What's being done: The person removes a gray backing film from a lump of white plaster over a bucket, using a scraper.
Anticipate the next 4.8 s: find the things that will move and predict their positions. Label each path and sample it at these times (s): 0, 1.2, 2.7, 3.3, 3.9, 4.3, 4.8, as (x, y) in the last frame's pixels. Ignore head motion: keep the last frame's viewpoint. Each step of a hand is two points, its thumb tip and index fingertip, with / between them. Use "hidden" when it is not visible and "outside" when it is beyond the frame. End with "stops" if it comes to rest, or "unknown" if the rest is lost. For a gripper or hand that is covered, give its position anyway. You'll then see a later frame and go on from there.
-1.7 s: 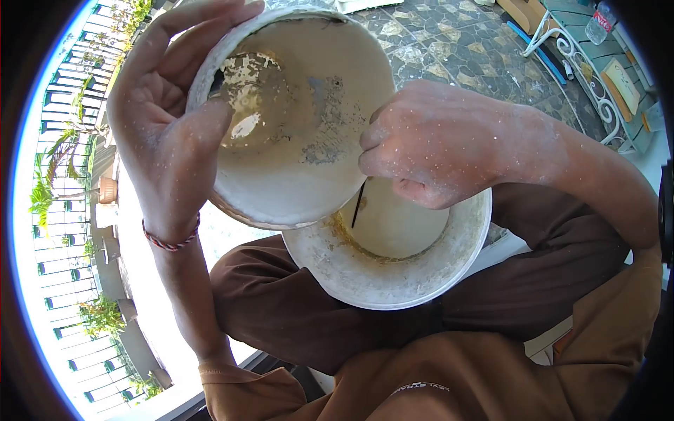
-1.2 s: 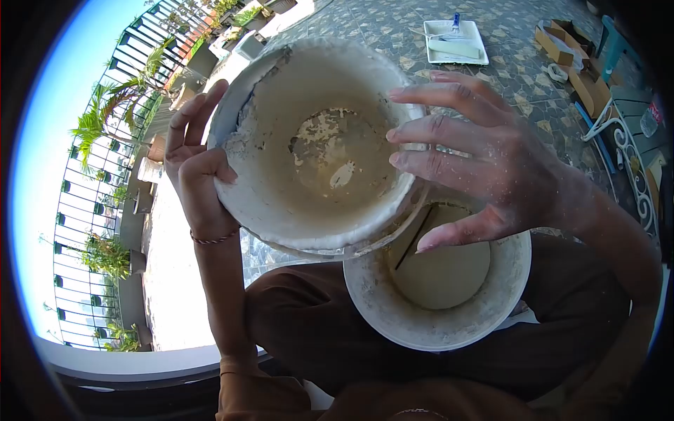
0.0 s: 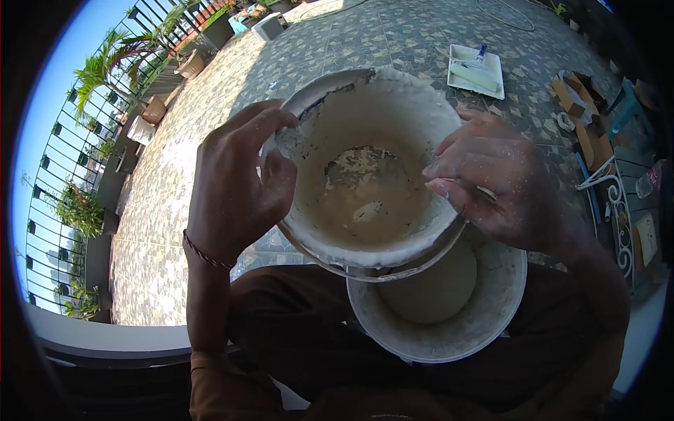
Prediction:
small white plaster-crusted bucket: (371, 171) (384, 195) (374, 177) (379, 180) (395, 191) (393, 193) (394, 196)
left hand: (273, 158)/(293, 124) (309, 158)/(308, 131) (285, 150)/(299, 98) (292, 155)/(312, 107) (306, 165)/(305, 93) (302, 151)/(291, 95) (308, 156)/(294, 97)
right hand: (443, 185)/(444, 181) (351, 130)/(334, 106) (324, 152)/(333, 147) (340, 152)/(347, 149) (362, 182)/(340, 166) (362, 182)/(354, 175) (359, 190)/(326, 167)

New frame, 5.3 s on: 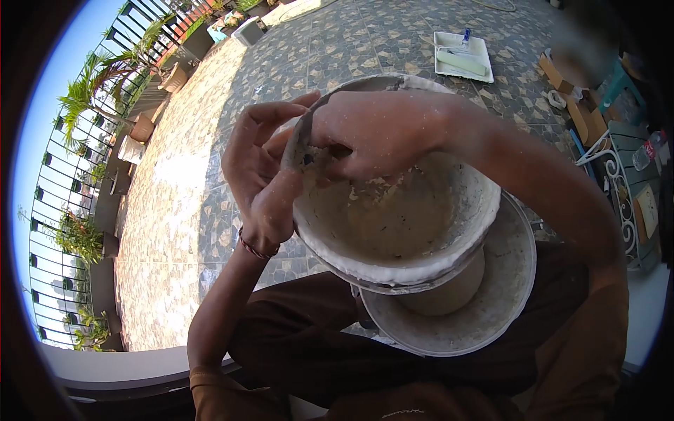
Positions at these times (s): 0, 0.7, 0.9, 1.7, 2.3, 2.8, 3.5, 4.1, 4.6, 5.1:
small white plaster-crusted bucket: (393, 189) (395, 207) (396, 200) (393, 189) (391, 206) (381, 185) (373, 172) (379, 177) (385, 186) (386, 182)
cracked white plaster piece with gray film: hidden hidden hidden hidden hidden hidden (324, 155) (336, 172) (378, 188) (338, 147)
left hand: (301, 168)/(286, 102) (309, 164)/(301, 99) (303, 155)/(300, 96) (304, 151)/(295, 97) (309, 157)/(314, 96) (315, 192)/(310, 101) (289, 171)/(297, 95) (298, 171)/(309, 84) (296, 166)/(308, 90) (296, 175)/(320, 100)
right hand: (330, 184)/(313, 171) (350, 179)/(355, 180) (352, 177)/(355, 177) (335, 178)/(338, 176) (360, 176)/(362, 164) (352, 178)/(321, 146) (334, 155)/(323, 156) (363, 161)/(345, 159) (399, 186)/(373, 175) (355, 156)/(345, 144)

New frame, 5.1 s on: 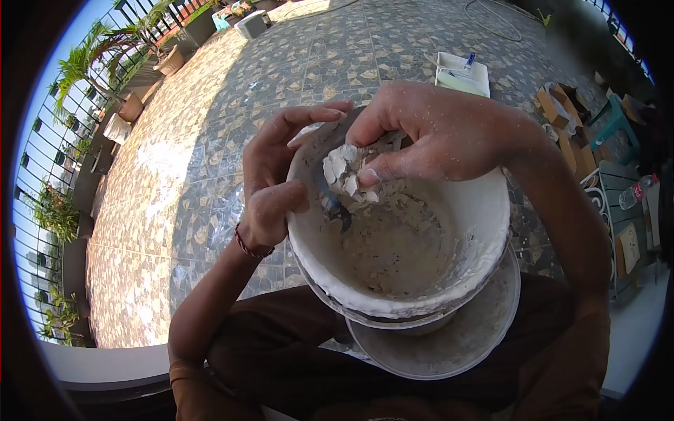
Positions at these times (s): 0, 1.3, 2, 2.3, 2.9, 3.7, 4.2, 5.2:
small white plaster-crusted bucket: (398, 216) (404, 219) (394, 209) (397, 208) (395, 217) (421, 230) (409, 228) (403, 221)
cracked white plaster piece with gray film: (351, 171) (370, 171) (346, 168) (343, 166) (366, 179) (420, 188) (441, 163) (431, 193)
left hand: (303, 197)/(337, 115) (356, 198)/(351, 170) (326, 190)/(324, 169) (330, 194)/(313, 169) (329, 207)/(322, 179) (415, 177)/(401, 147) (433, 183)/(419, 147) (420, 207)/(393, 182)
right hand: (370, 184)/(357, 167) (403, 146)/(372, 132) (393, 143)/(383, 141) (386, 146)/(385, 137) (400, 145)/(396, 139) (437, 134)/(417, 126) (462, 92)/(441, 85) (427, 97)/(421, 100)

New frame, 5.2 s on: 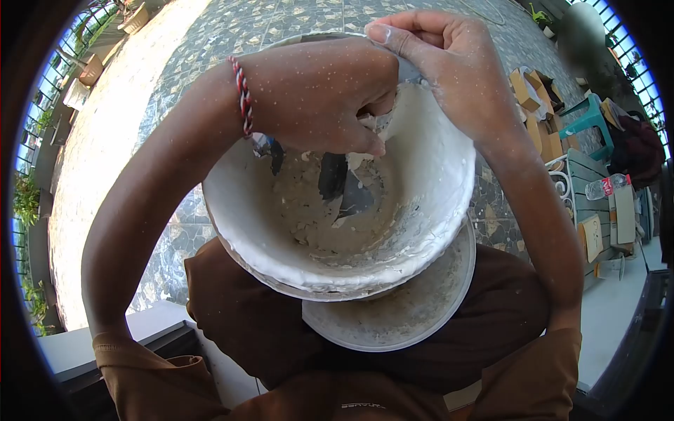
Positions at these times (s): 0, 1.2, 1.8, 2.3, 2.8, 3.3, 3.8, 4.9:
cracked white plaster piece with gray film: (374, 137) (386, 140) (396, 100) (402, 107) (386, 105) (371, 140) (363, 143) (364, 148)
left hand: (359, 153)/(328, 121) (388, 171)/(338, 130) (399, 117)/(385, 97) (388, 110)/(392, 101) (381, 130)/(361, 96) (395, 143)/(388, 106) (377, 151)/(372, 105) (408, 121)/(400, 103)
right hand: (378, 30)/(372, 36) (369, 43)/(363, 40) (385, 35)/(369, 32) (375, 38)/(362, 38) (367, 33)/(356, 35) unknown

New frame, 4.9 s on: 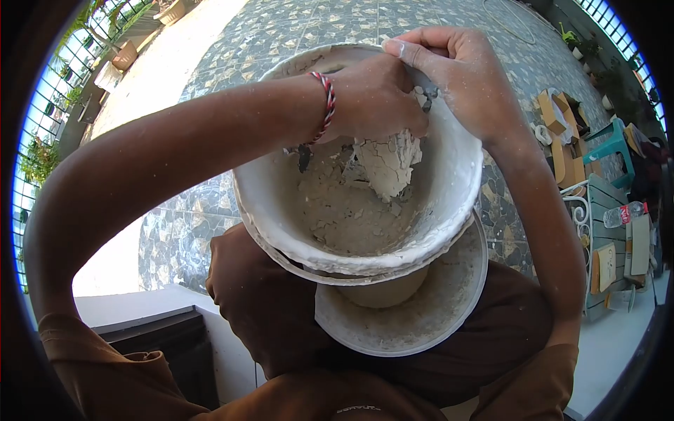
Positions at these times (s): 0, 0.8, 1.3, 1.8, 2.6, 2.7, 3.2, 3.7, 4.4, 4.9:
small white plaster-crusted bucket: (358, 165) (366, 165) (350, 157) (350, 157) (350, 157) (350, 157) (350, 157) (350, 157) (346, 152) (264, 106)
cracked white plaster piece with gray film: (386, 156) (366, 169) (359, 118) (360, 81) (389, 84) (393, 87) (388, 76) (509, 72) (537, 160) (476, 208)
left hand: (429, 133)/(423, 116) (347, 172)/(356, 170) (382, 53)/(381, 50) (331, 15)/(349, 3) (359, 76)/(363, 1) (352, 85)/(362, 10) (357, 112)/(384, 16) (374, 18)/(387, 5) (266, 102)/(301, 85) (195, 108)/(203, 92)
right hand: (400, 49)/(392, 48) (389, 52)/(387, 53) (421, 19)/(419, 18) (367, 84)/(380, 59) (427, 66)/(421, 57) (429, 76)/(420, 66) (433, 86)/(435, 34) (608, 69)/(587, 27) (585, 140)/(581, 103) (480, 201)/(478, 171)

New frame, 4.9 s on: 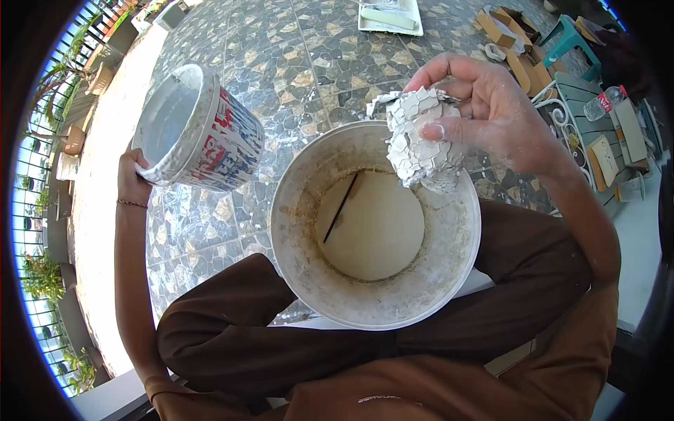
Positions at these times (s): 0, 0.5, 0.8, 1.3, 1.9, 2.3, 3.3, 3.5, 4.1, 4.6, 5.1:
small white plaster-crusted bucket: (200, 128) (255, 166) (269, 165) (262, 164) stops
cracked white plaster piece with gray film: (423, 137) (382, 145) (379, 153) (440, 217) (439, 237) (429, 221) (400, 228) (402, 221) (404, 230) (408, 227) (401, 211)
left hand: (142, 159)/(144, 142) (222, 168)/(222, 147) (238, 169)/(239, 148) (230, 141)/(229, 121) (409, 242)/(398, 201) (399, 211)/(402, 200) (382, 225)/(380, 220) (387, 221)/(389, 215) (372, 247)/(393, 232) (378, 248)/(397, 237) (388, 228)/(387, 222)
right hand: (424, 127)/(409, 96) (387, 136)/(377, 124) (384, 147)/(375, 135) (429, 218)/(429, 212) (426, 230)/(431, 222) (444, 217)/(434, 200) (412, 208)/(405, 205) (409, 204)/(404, 206) (420, 219)/(410, 214) (426, 212)/(416, 207) (416, 203)/(402, 185)

